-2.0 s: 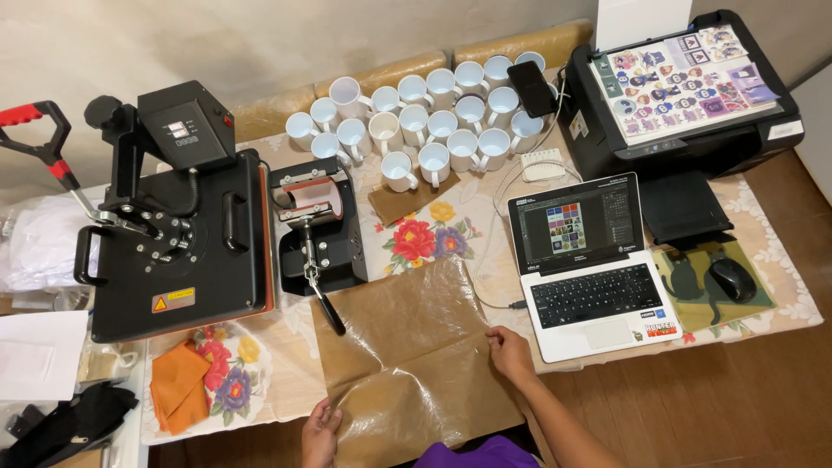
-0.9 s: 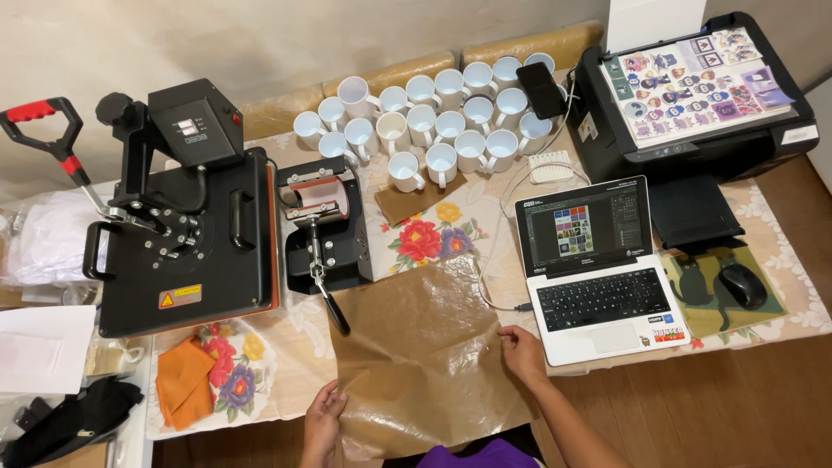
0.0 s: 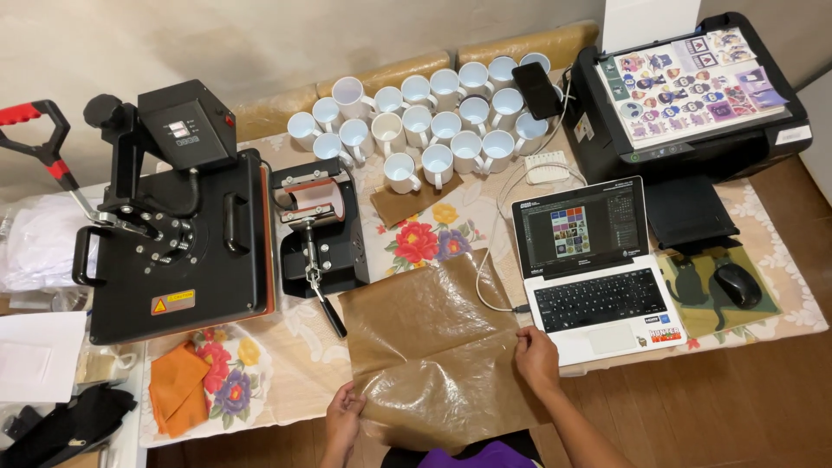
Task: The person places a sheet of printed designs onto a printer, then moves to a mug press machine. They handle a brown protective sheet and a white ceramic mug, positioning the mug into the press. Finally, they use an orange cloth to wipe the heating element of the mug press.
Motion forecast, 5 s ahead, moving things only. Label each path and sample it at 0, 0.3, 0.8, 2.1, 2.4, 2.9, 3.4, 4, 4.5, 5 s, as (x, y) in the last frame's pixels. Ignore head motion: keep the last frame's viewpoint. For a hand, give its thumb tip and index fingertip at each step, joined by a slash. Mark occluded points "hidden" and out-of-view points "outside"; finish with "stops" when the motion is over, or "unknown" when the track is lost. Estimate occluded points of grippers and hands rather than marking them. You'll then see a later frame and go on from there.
large brown protective sheet: (437, 351) (437, 354) (449, 348) (440, 331) (443, 328) (450, 330) (451, 333) (450, 313) (445, 307) (447, 306)
left hand: (365, 392)/(358, 377) (359, 402)/(352, 385) (370, 393)/(368, 376) (367, 365)/(362, 354) (362, 362)/(362, 350) (397, 296)/(398, 281) (418, 264)/(411, 262) (415, 239)/(411, 242) (389, 244)/(393, 238) (374, 237)/(382, 227)
right hand: (524, 337)/(518, 334) (519, 335)/(513, 333) (533, 343)/(530, 342) (531, 338)/(528, 334) (530, 368)/(531, 363) (529, 398)/(535, 395) (532, 385)/(534, 388) (532, 361)/(536, 367) (531, 362)/(534, 369) (535, 368)/(540, 373)

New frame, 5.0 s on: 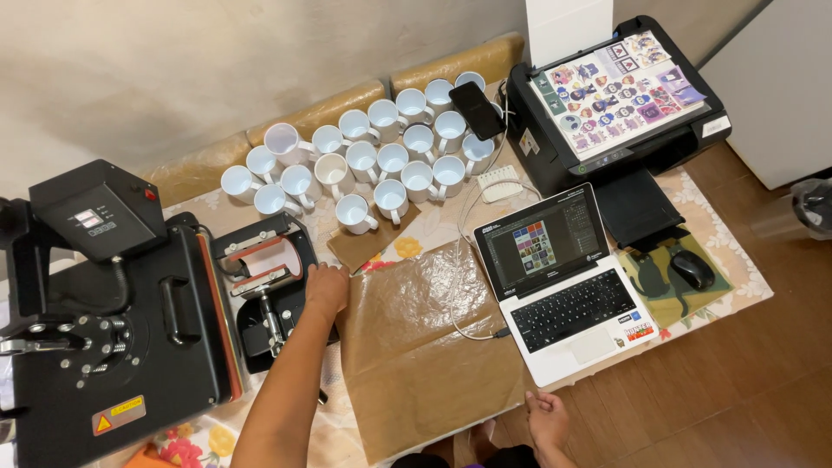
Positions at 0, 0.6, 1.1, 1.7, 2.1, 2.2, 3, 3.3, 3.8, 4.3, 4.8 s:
black mug press: (270, 292) (270, 292) (270, 292) (288, 303) (290, 298) (287, 297) (294, 299) (295, 299) (300, 297) (280, 298) (280, 298)
left hand: (338, 288)/(344, 275) (357, 396)/(356, 397) (298, 418)/(288, 411) (300, 373)/(303, 375) (292, 365)/(310, 373) (289, 365)/(308, 375) (294, 367)/(313, 384) (294, 369)/(312, 386) (293, 365)/(305, 380) (341, 361)/(334, 361) (339, 338)/(342, 352)
right hand: (527, 390)/(532, 394) (483, 379)/(490, 373) (381, 346)/(380, 337) (336, 300)/(347, 296) (348, 295)/(351, 294) (346, 297)/(348, 297) (340, 301)/(341, 296) (341, 301)/(342, 298) (355, 305)/(355, 296) (350, 352)/(345, 327) (361, 357)/(348, 322)

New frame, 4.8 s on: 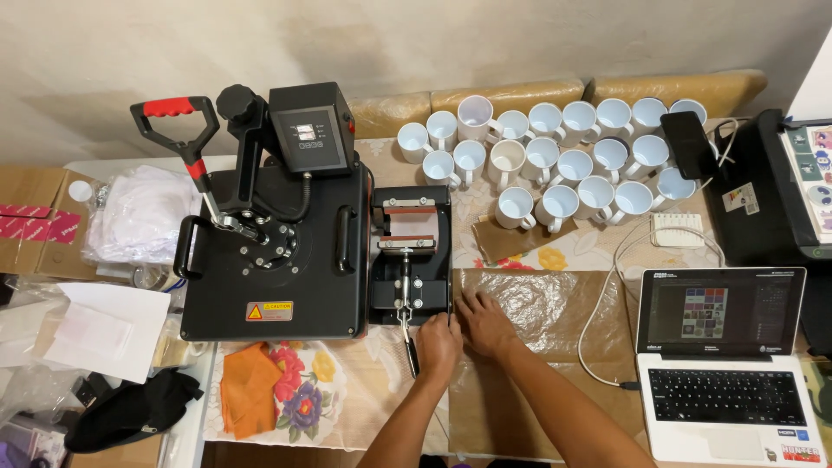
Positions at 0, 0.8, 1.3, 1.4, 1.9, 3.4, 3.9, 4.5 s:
left hand: (451, 314)/(449, 327) (460, 325)/(445, 317) (392, 345)/(368, 330) (393, 338)/(368, 324) (382, 326)/(386, 329) (437, 377)/(425, 370) (442, 392)/(430, 376) (454, 439)/(448, 405)
right hand: (462, 339)/(457, 300) (455, 334)/(466, 293) (442, 310)/(447, 273) (446, 311)/(447, 274) (453, 312)/(453, 272) (533, 440)/(555, 382) (540, 438)/(564, 380) (566, 455)/(575, 415)

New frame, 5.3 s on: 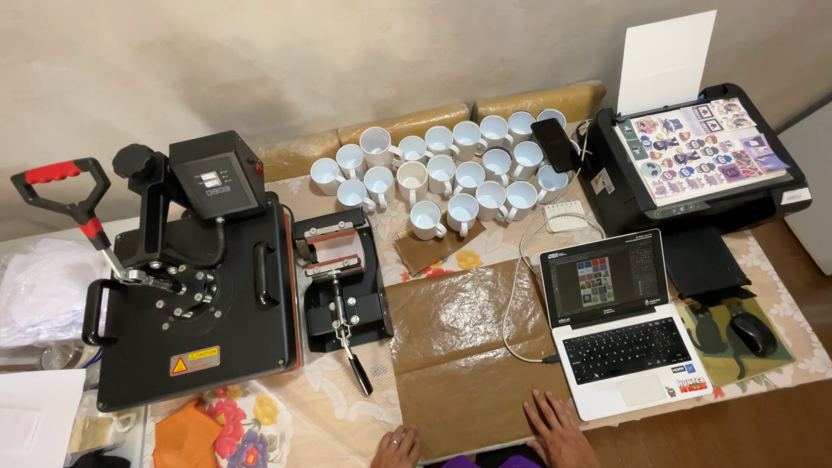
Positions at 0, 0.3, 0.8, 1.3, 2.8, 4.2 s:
white ceramic mug: (426, 220) (426, 220) (425, 218) (436, 232) (459, 315) (459, 315)
small brown protective strip: (438, 244) (438, 244) (438, 244) (438, 244) (435, 245) (425, 268)
white ceramic mug: (463, 213) (463, 213) (463, 213) (463, 213) (451, 221) (481, 227)
left hand: (424, 447)/(421, 435) (442, 380)/(440, 358) (442, 238)/(431, 246) (447, 262)/(448, 265) (420, 251)/(410, 256) (393, 308)/(388, 314)
right hand: (523, 441)/(522, 398) (511, 427)/(514, 392) (509, 402)/(503, 392) (502, 370)/(496, 361) (465, 290)/(474, 262) (457, 278)/(467, 285)

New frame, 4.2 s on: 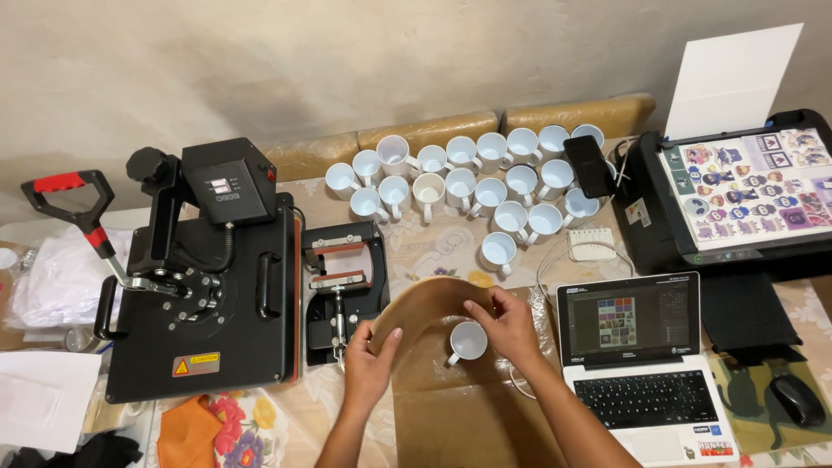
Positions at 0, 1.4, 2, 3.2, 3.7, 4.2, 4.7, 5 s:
white ceramic mug: (468, 341) (468, 341) (466, 339) (463, 350) (467, 355) (467, 362) stops
small brown protective strip: (432, 299) (469, 321) (467, 319) (493, 315) (488, 314) stops
left hand: (397, 331)/(392, 336) (442, 334)/(452, 321) (447, 349)/(454, 320) (444, 353)/(456, 326) (454, 362)/(454, 330) (451, 370)/(449, 331) (459, 373)/(460, 340) (461, 373)/(462, 339)
right hand: (468, 305)/(479, 313) (483, 359)/(493, 361) (463, 368)/(481, 362) (460, 395)/(490, 328) (486, 399)/(497, 335) (500, 391)/(507, 334) (492, 397)/(494, 347) (486, 398)/(486, 348)

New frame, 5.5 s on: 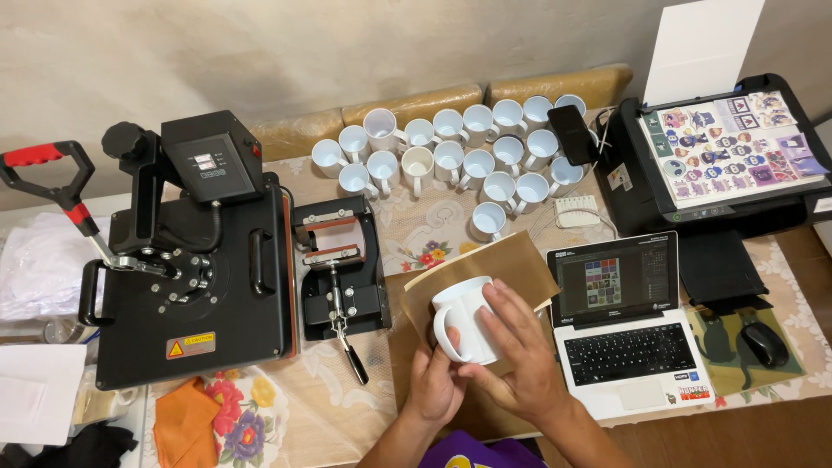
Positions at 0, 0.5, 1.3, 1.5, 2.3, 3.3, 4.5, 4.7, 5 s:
white ceramic mug: (467, 321) (472, 321) (470, 326) (468, 326) (457, 312) (464, 304) (468, 307) (459, 303) (459, 309)
small brown protective strip: (481, 274) (488, 273) (463, 274) (467, 274) (449, 281) (464, 271) (450, 295) (445, 298) (446, 305)
left hand: (453, 332)/(461, 308) (460, 332)/(463, 304) (463, 346)/(455, 315) (456, 341)/(450, 308) (441, 320)/(433, 300) (445, 321)/(445, 283) (426, 311)/(444, 285) (424, 311)/(448, 286) (432, 321)/(443, 290)
right hand: (461, 375)/(483, 309) (459, 375)/(459, 320) (476, 336)/(481, 293) (482, 336)/(490, 287) (499, 320)/(492, 348) (479, 331)/(502, 307) (466, 349)/(491, 273) (468, 346)/(479, 287) (473, 334)/(480, 299)

